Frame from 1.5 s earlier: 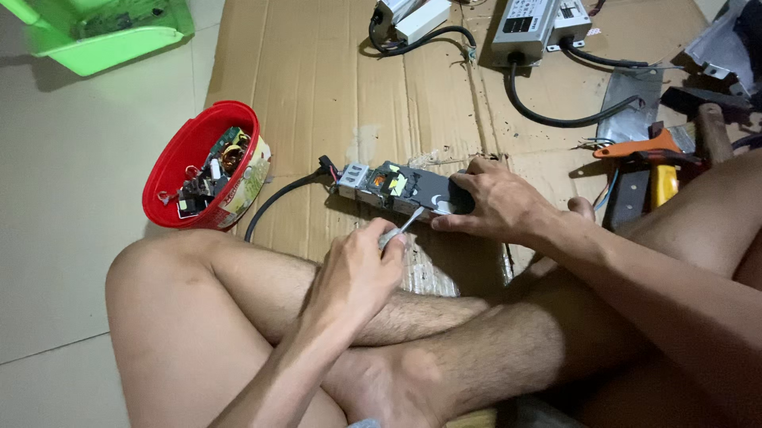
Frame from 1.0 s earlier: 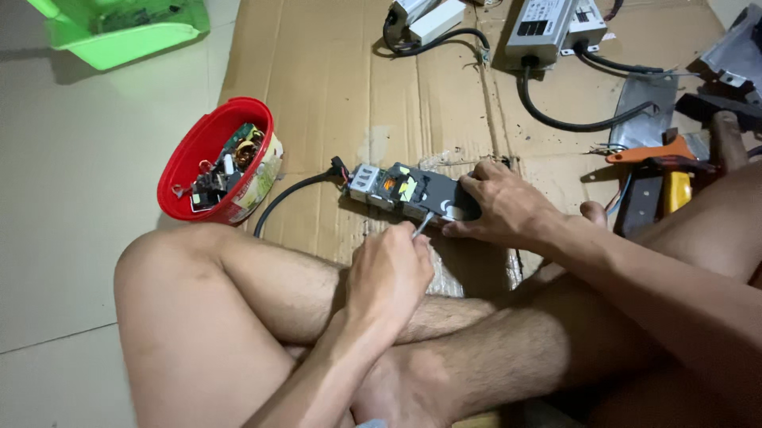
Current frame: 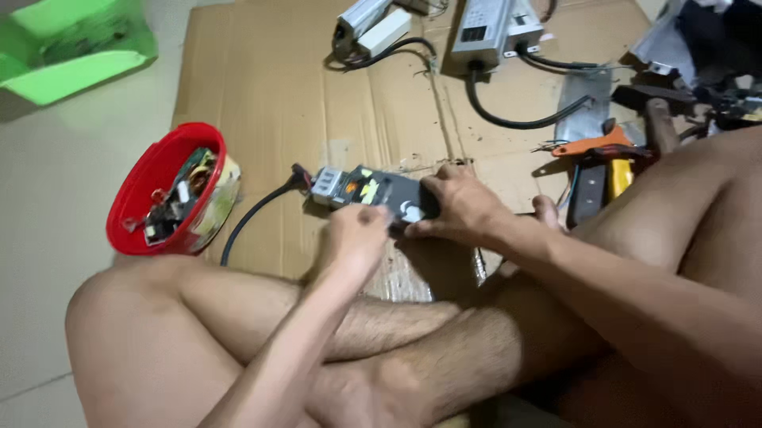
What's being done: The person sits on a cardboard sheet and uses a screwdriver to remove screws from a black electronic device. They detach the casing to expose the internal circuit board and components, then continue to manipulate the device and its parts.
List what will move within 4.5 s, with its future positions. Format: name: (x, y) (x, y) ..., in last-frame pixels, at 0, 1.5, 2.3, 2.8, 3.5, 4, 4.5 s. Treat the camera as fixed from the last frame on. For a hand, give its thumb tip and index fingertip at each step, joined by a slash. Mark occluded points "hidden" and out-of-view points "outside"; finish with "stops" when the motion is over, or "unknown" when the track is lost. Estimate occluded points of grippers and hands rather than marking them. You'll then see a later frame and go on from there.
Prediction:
potted power supply circuit board with cables: (391, 195) (392, 199) (392, 211) (393, 210) (389, 201) stops
yellow-handled screwdriver: (385, 214) (361, 234) (377, 246) (387, 234) (370, 237) (382, 226) (382, 216)
left hand: (389, 218)/(394, 224) (358, 242)/(367, 230) (376, 257)/(379, 243) (387, 243)/(392, 237) (369, 246)/(373, 238) (381, 236)/(378, 226) (379, 232)/(382, 228)
right hand: (410, 238)/(425, 193) (403, 227)/(421, 182) (414, 255)/(440, 197) (416, 256)/(437, 202) (401, 237)/(432, 196) (411, 234)/(432, 196) (413, 239)/(430, 195)

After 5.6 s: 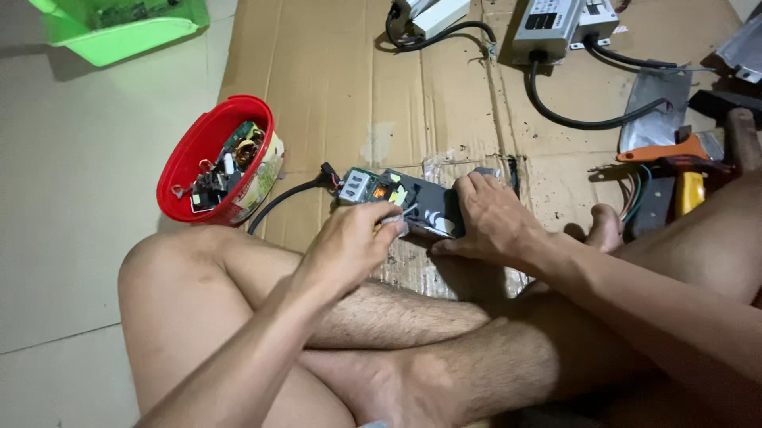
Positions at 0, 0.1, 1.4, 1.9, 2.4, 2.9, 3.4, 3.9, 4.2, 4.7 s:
yellow-handled screwdriver: (395, 220) (394, 218) (364, 231) (396, 222) (414, 214) (421, 210) (419, 186) (382, 227) (382, 225) (394, 213)
flat dark gray potting piece: hidden hidden (460, 165) (489, 137) stops
shiny gray potting piece: hidden hidden hidden hidden hidden hidden hidden (428, 193) (452, 176) (492, 147)
left hand: (393, 222)/(403, 212) (390, 220)/(400, 210) (364, 233)/(369, 230) (395, 222)/(403, 218) (414, 232)/(418, 229) (417, 223)/(419, 217) (425, 198)/(417, 206) (372, 217)/(377, 217) (375, 217)/(380, 217) (395, 216)/(395, 210)
right hand: (438, 253)/(460, 197) (437, 253)/(458, 194) (456, 175)/(466, 186) (422, 246)/(465, 189) (438, 250)/(463, 203) (435, 250)/(460, 202) (428, 225)/(460, 196) (434, 196)/(437, 186) (480, 153)/(493, 163) (420, 243)/(448, 191)

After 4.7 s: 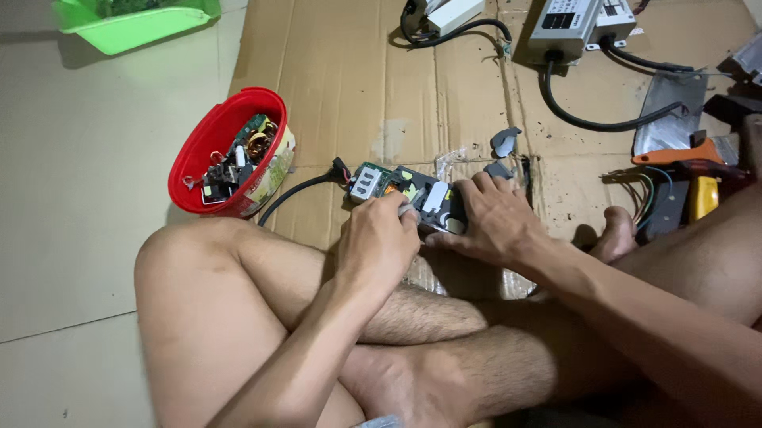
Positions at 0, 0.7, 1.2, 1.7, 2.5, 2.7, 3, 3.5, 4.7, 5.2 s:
potted power supply circuit board with cables: (429, 200) (428, 197) (428, 197) (431, 195) (422, 204) (423, 205) (420, 205) (419, 203) (418, 215) (421, 207)
yellow-handled screwdriver: (407, 210) (422, 203) (420, 199) (417, 195) (382, 216) (386, 216) (387, 212) (401, 202) (387, 200) (371, 206)
small dark gray potting chunk: hidden hidden hidden hidden hidden hidden hidden hidden (400, 180) (449, 173)
left hand: (409, 213)/(408, 208) (418, 211)/(423, 212) (420, 230)/(419, 209) (421, 202)/(426, 210) (378, 218)/(386, 213) (381, 220)/(389, 213) (384, 214)/(389, 210) (382, 232)/(395, 216) (376, 200)/(380, 206) (361, 209)/(371, 196)
right hand: (430, 241)/(460, 190) (439, 239)/(460, 196) (441, 247)/(461, 196) (431, 244)/(458, 192) (426, 252)/(451, 195) (425, 250)/(451, 196) (425, 253)/(451, 200) (433, 250)/(452, 198) (409, 191)/(404, 180) (436, 194)/(453, 170)

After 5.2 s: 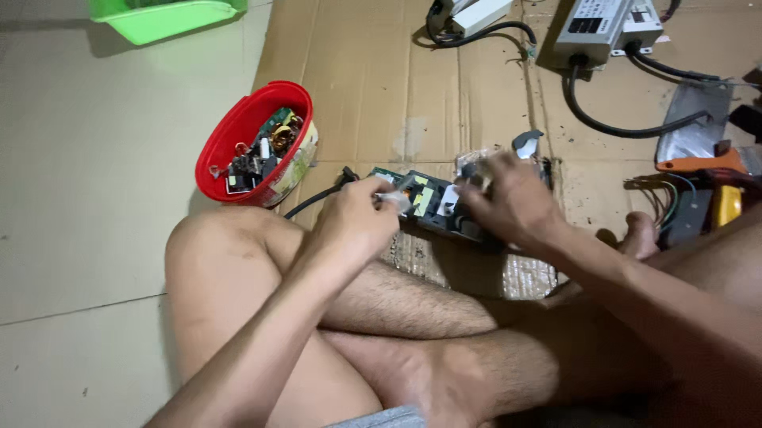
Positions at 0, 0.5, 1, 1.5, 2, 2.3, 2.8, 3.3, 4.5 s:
yellow-handled screwdriver: (395, 200) (421, 205) hidden hidden hidden hidden (412, 219) hidden (376, 217)
left hand: (387, 202)/(395, 191) (412, 196)/(416, 204) (423, 217)/(428, 216) (406, 212)/(407, 214) (433, 216)/(436, 220) (412, 221)/(412, 223) (413, 214)/(417, 222) (422, 196)/(419, 203) (376, 220)/(375, 212)
right hand: (457, 191)/(474, 169) (447, 243)/(480, 199) (443, 245)/(475, 203) (448, 243)/(478, 199) (447, 248)/(474, 205) (445, 243)/(474, 201) (445, 246)/(475, 201) (448, 246)/(478, 202) (489, 157)/(486, 157)

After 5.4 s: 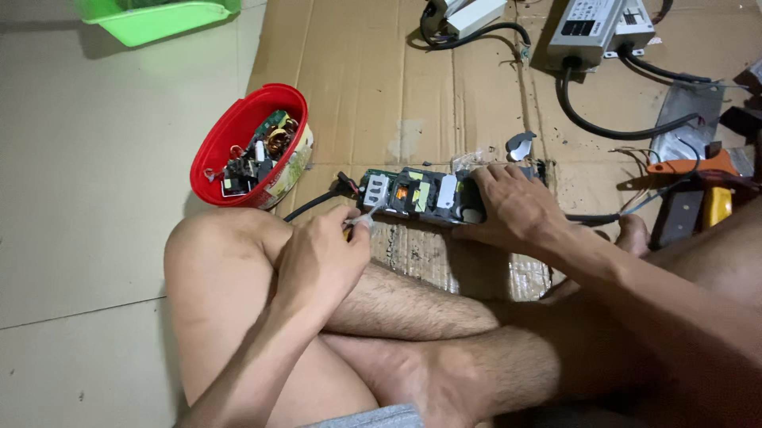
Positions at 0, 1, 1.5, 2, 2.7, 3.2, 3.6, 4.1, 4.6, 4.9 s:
yellow-handled screwdriver: (363, 221) (370, 220) (361, 217) (363, 215) (367, 212) (364, 217) (362, 221) (378, 213) (390, 209) (362, 192)
left hand: (359, 223)/(360, 217) (372, 234)/(371, 233) (358, 214)/(365, 210) (366, 227)/(366, 221) (370, 227)/(371, 228) (359, 215)/(362, 210) (362, 213)/(368, 214) (367, 215)/(371, 224) (382, 212)/(373, 219) (359, 180)/(361, 188)
right hand: (472, 220)/(484, 179) (451, 247)/(473, 194) (451, 243)/(473, 194) (448, 242)/(471, 192) (448, 249)/(474, 198) (446, 247)/(473, 199) (450, 244)/(473, 195) (443, 246)/(471, 195) (447, 246)/(467, 194) (456, 197)/(474, 184)

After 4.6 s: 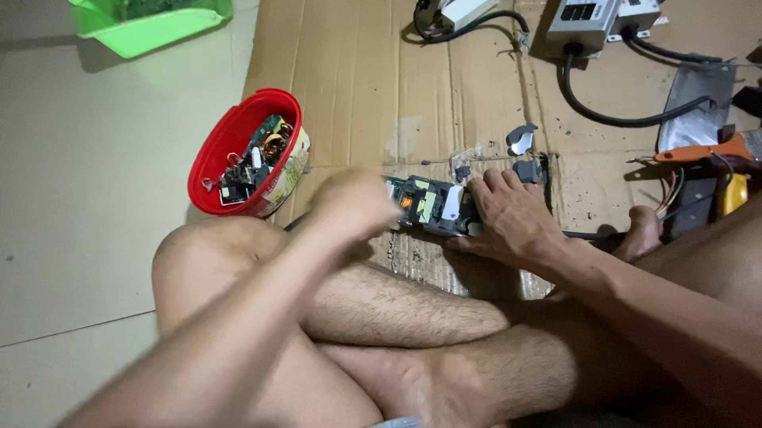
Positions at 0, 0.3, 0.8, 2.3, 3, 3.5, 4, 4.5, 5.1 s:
potted power supply circuit board with cables: (446, 206) (448, 188) (453, 182) (453, 194) (446, 203) (446, 219) stops
yellow-handled screwdriver: (393, 212) (364, 196) (389, 201) (390, 197) (391, 197) (376, 223) (378, 217) (380, 212) (373, 238)
left hand: (385, 215)/(376, 222) (360, 185)/(363, 192) (380, 193)/(385, 189) (385, 200)/(385, 195) (385, 203)/(384, 199) (361, 228)/(374, 222) (373, 222)/(361, 231) (366, 215)/(351, 226) (359, 244)/(369, 237)
right hand: (452, 247)/(472, 193) (460, 197)/(479, 183) (463, 184)/(477, 191) (467, 180)/(487, 173) (446, 228)/(480, 191) (464, 237)/(472, 221) (456, 245)/(475, 222) (458, 258)/(471, 227) (462, 255)/(475, 228)

